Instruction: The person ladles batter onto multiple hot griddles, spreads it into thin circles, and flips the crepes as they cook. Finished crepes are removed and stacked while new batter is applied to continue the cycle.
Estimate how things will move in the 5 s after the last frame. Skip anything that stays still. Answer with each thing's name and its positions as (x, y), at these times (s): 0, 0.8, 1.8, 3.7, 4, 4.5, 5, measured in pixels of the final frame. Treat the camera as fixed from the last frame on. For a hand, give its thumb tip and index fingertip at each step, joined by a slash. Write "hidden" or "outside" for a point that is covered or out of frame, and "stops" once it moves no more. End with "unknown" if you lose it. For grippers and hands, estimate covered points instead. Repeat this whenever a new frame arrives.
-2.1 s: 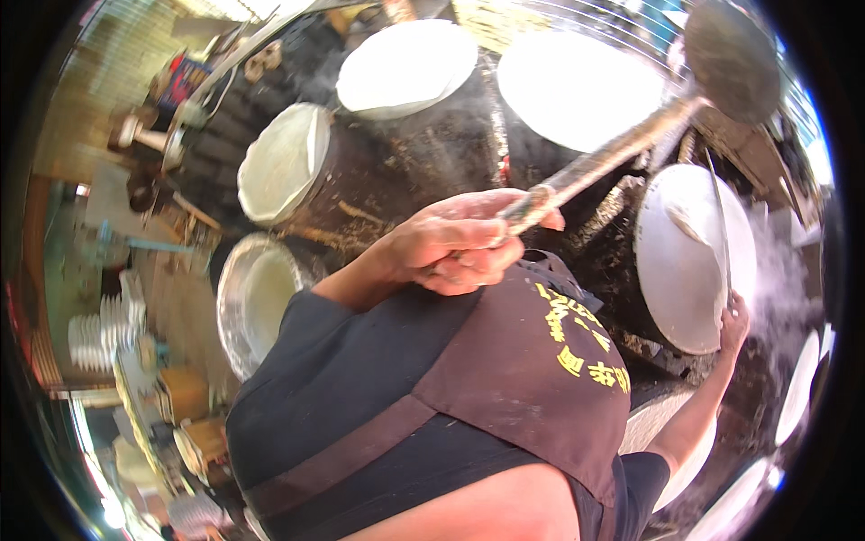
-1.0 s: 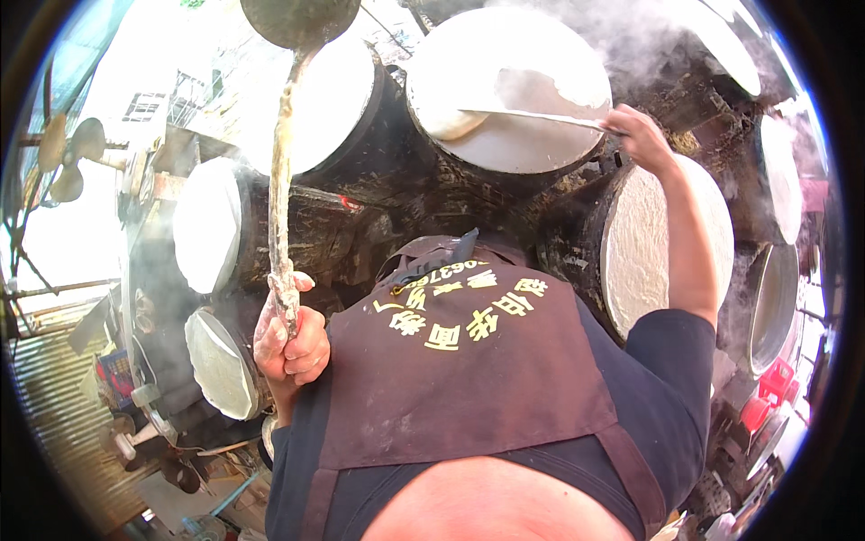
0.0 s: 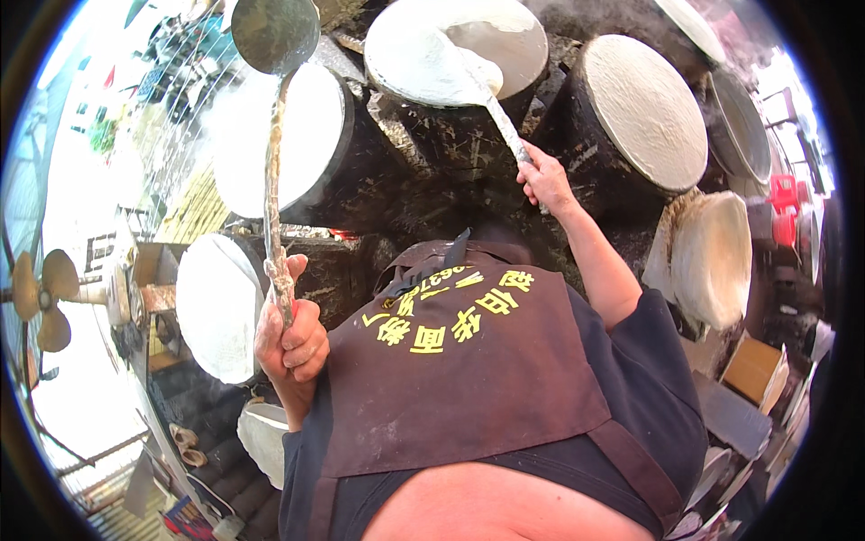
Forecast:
long-handled metal ladle: (274, 156) (269, 115) (287, 47) (345, 56) (382, 79) (312, 148) (314, 265)
long flat batter spreader: (500, 122) (529, 67) outside (469, 86) (450, 90) (419, 96) (352, 125)
left hand: (267, 305)/(294, 255) (259, 315)/(285, 249) (236, 270)/(286, 203) (356, 102)/(351, 98) (439, 98)/(441, 107) (287, 254)/(305, 216) (332, 319)/(334, 298)
right hand: (521, 164)/(515, 139) (546, 111)/(542, 86) (514, 35)/(507, 17) (474, 138)/(477, 101) (429, 165)/(423, 130) (486, 142)/(460, 115) (445, 176)/(416, 145)

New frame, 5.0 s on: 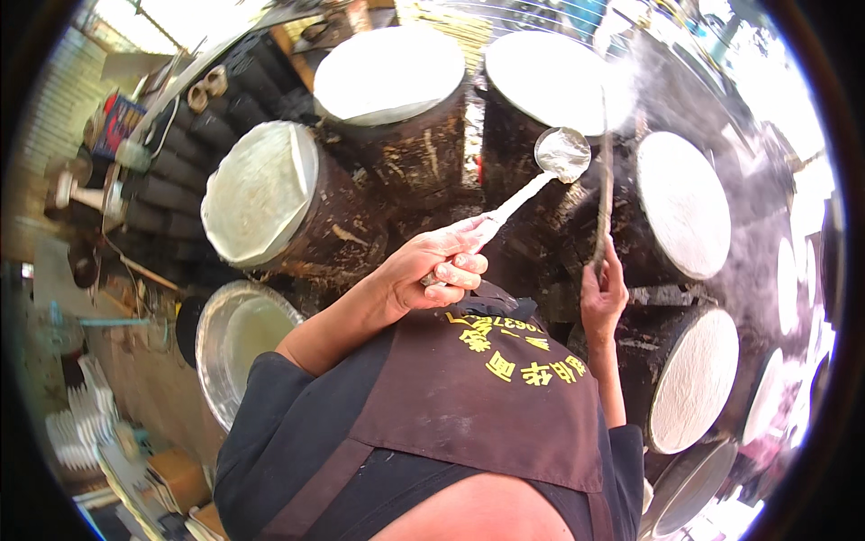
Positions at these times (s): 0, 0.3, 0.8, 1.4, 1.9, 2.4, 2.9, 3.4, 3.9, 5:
long-handled metal ladle: (520, 199) (430, 179) (255, 292) (260, 383) (254, 364) (260, 353) (264, 363) (269, 365) (269, 368) hidden
long flat batter spreader: (605, 183) (292, 205) (274, 391) (308, 452) (300, 443) (292, 429) (297, 435) (304, 437) (302, 439) hidden
thin round crepe: (258, 192) (258, 192) (258, 192) (287, 166) (368, 24) (429, 46) (429, 43) (429, 43) outside (688, 432)
thin round crepe: (389, 73) (389, 73) (389, 73) (389, 73) (389, 73) (389, 73) (389, 73) (416, 14) outside (688, 444)
left hand: (477, 229)/(492, 223) (396, 241)/(418, 230) (266, 369)/(276, 341) (288, 441)/(309, 439) (272, 418)/(295, 421) (263, 400)/(284, 408) (270, 409)/(280, 381) (274, 410)/(284, 383) (273, 409)/(282, 383) (299, 304)/(296, 313)
right hand: (588, 271)/(606, 240) (450, 253)/(420, 228) (368, 150)/(383, 125) (322, 101)/(326, 104) outside (500, 29)/(498, 16) (450, 40)/(453, 17) (417, 75)/(396, 65) outside (675, 488)/(694, 480)

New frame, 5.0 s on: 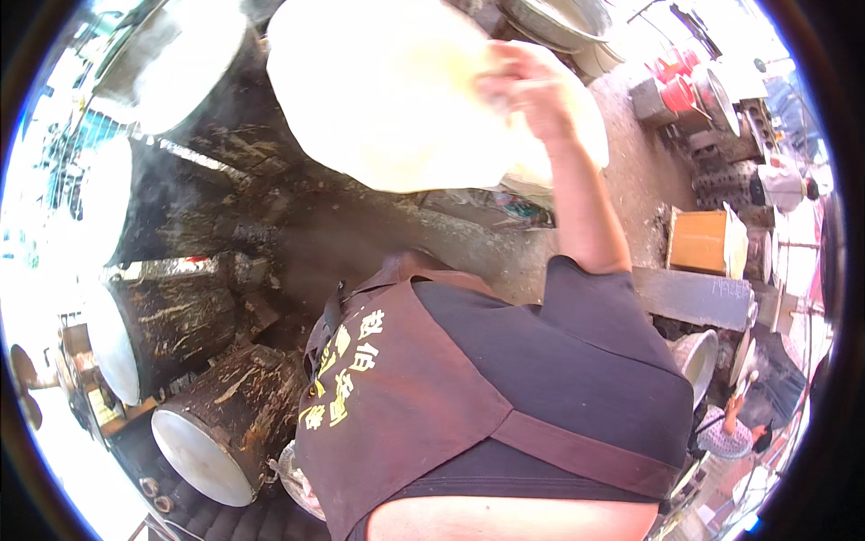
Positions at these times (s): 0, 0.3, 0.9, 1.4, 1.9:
long-handled metal ladle: hidden hidden (357, 467) (385, 467) (394, 451)
long flat batter spreader: hidden hidden (414, 507) (432, 495) (375, 453)
thin round crepe: (392, 88) (529, 103) (533, 113) hidden hidden
thin round crepe: (392, 92) (530, 104) hidden hidden hidden
left hand: (295, 475)/(302, 479) (299, 453)/(308, 459) (359, 474)/(372, 475) (397, 473)/(408, 464) (400, 447)/(403, 438)
right hand: (484, 86)/(485, 50) (615, 134)/(616, 121) (548, 64)/(550, 49) (404, 449)/(394, 459) (381, 427)/(366, 435)

